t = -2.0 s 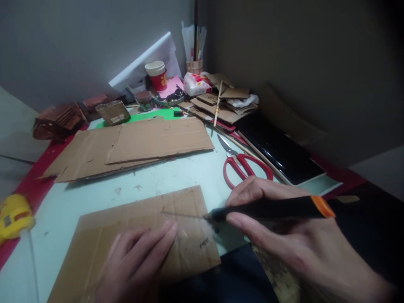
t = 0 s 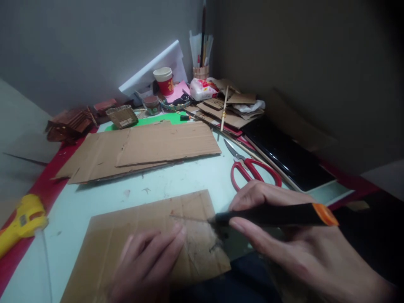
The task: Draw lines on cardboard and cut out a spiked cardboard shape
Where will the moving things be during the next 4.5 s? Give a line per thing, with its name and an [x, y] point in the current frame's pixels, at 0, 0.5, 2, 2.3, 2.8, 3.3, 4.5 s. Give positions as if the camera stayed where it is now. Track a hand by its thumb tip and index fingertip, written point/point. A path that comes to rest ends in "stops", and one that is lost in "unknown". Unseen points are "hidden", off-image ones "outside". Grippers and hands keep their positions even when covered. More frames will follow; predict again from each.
rectangular cardboard piece: [148, 244] [148, 244] [150, 246] [151, 245] [150, 248] [151, 253] [154, 243]
black craft knife with orange end: [275, 215] [292, 222] [278, 232] [272, 224] [260, 228] [232, 207] [232, 251]
clear plastic triangle ruler: [201, 238] [200, 241] [233, 258] [228, 252] [223, 248] [175, 224] [190, 293]
left hand: [163, 254]/[182, 231] [160, 259]/[179, 234] [159, 288]/[165, 247] [165, 282]/[154, 227] [144, 286]/[158, 247] outside/[154, 264] outside/[153, 282]
right hand: [232, 215]/[242, 224] [247, 221]/[256, 226] outside/[266, 271] [291, 289]/[261, 257] [271, 253]/[249, 245] [218, 202]/[207, 209] outside

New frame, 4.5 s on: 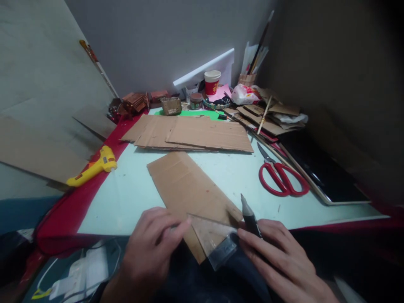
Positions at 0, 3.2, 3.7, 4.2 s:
black craft knife with orange end: [251, 224] hidden hidden [289, 248]
left hand: [167, 231]/[188, 222] [178, 239]/[191, 224] [177, 241]/[193, 227] [180, 236]/[192, 223]

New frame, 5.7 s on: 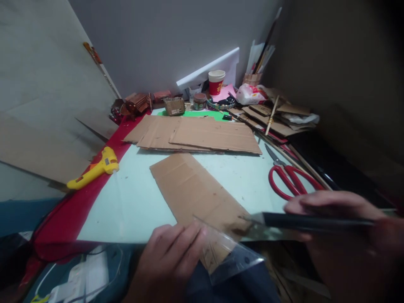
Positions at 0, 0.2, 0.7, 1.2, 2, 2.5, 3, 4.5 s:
black craft knife with orange end: [309, 223] [285, 203] [248, 208] [247, 209] [258, 214] [301, 240] [325, 251] [261, 219]
clear plastic triangle ruler: [226, 252] [225, 252] [221, 251] [219, 251] [220, 251] [217, 250] [214, 249] [216, 251]
left hand: [191, 247]/[205, 232] [194, 249]/[206, 233] [191, 256]/[205, 235] [190, 253]/[203, 234] [188, 251]/[203, 233] [184, 250]/[201, 233] [182, 254]/[199, 232] [188, 248]/[203, 233]
right hand: [349, 207]/[290, 205] [269, 199]/[266, 197] [227, 209]/[232, 206] [224, 211]/[229, 207] [233, 214]/[234, 215] [261, 231]/[266, 231] [278, 242]/[284, 247] [233, 221]/[235, 221]

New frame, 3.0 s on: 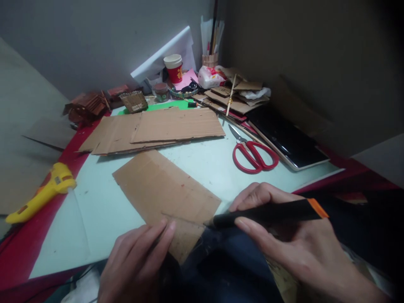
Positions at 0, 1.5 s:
black craft knife with orange end: [268, 214] [215, 200]
left hand: [156, 254]/[171, 227] [162, 246]/[175, 227]
right hand: [233, 217]/[239, 220] [191, 210]/[193, 210]

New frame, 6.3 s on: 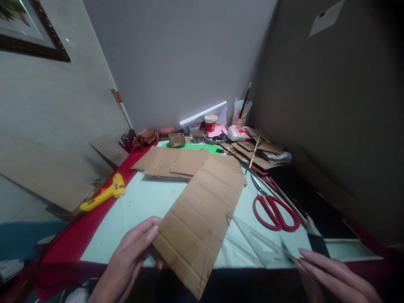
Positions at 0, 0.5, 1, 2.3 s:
rectangular cardboard piece: [202, 219] [191, 235] [195, 256] [194, 233]
black craft knife with orange end: hidden hidden [271, 228] [266, 247]
clear plastic triangle ruler: hidden hidden [228, 222] [228, 213]
left hand: [163, 225]/[168, 225] [150, 205]/[150, 210] [155, 198]/[153, 192] [189, 263]/[205, 258]

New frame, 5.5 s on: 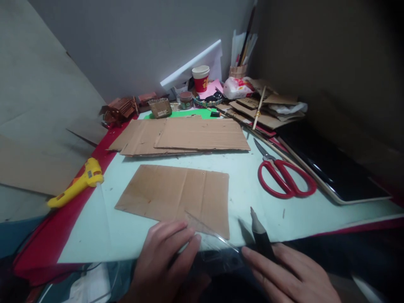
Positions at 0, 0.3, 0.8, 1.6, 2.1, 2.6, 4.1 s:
black craft knife with orange end: [263, 241] [260, 240] [261, 239] [261, 237] [286, 243] [332, 256] [238, 229]
left hand: [195, 264]/[200, 241] [199, 265]/[198, 241] [199, 257]/[197, 240] [201, 266]/[198, 240] [204, 266]/[198, 241] [202, 260]/[202, 243] [206, 267]/[202, 241]
right hand: [278, 300]/[243, 267] [279, 281]/[246, 270] [256, 276]/[245, 267] [280, 286]/[246, 267] unknown

